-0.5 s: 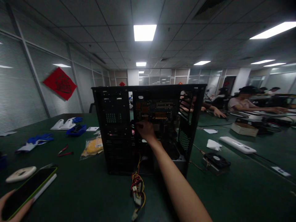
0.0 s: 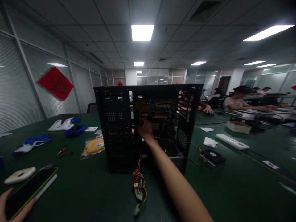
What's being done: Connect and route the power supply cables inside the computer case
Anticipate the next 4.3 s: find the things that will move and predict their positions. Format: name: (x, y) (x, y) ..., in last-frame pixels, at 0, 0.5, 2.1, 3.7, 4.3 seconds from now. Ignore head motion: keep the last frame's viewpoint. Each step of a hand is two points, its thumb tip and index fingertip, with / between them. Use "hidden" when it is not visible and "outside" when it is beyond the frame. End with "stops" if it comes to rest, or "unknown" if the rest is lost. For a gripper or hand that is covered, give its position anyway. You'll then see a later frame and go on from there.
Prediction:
multicolored power cable bundle with black connector: (139, 123) (144, 131) (141, 145) hidden (143, 133)
right hand: (138, 125)/(138, 121) (144, 135)/(144, 136) (144, 147)/(143, 150) (145, 151)/(144, 153) (147, 137)/(139, 135)

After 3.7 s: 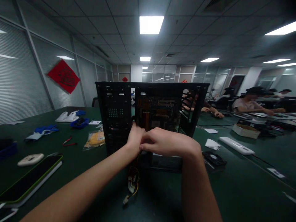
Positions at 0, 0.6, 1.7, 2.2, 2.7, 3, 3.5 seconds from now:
multicolored power cable bundle with black connector: hidden (143, 130) (143, 133) (139, 141) (142, 130) (142, 125) (138, 122)
left hand: (145, 136)/(143, 139) (138, 166)/(147, 162) (139, 124)/(138, 128) (141, 130)/(139, 136) (145, 128)/(142, 133) (147, 128)/(142, 130) (139, 122)/(134, 126)
right hand: (142, 148)/(142, 150) (146, 134)/(138, 132) (150, 140)/(146, 128) (146, 137)/(141, 130) (148, 126)/(150, 121) (147, 124)/(151, 120) (144, 129)/(138, 118)

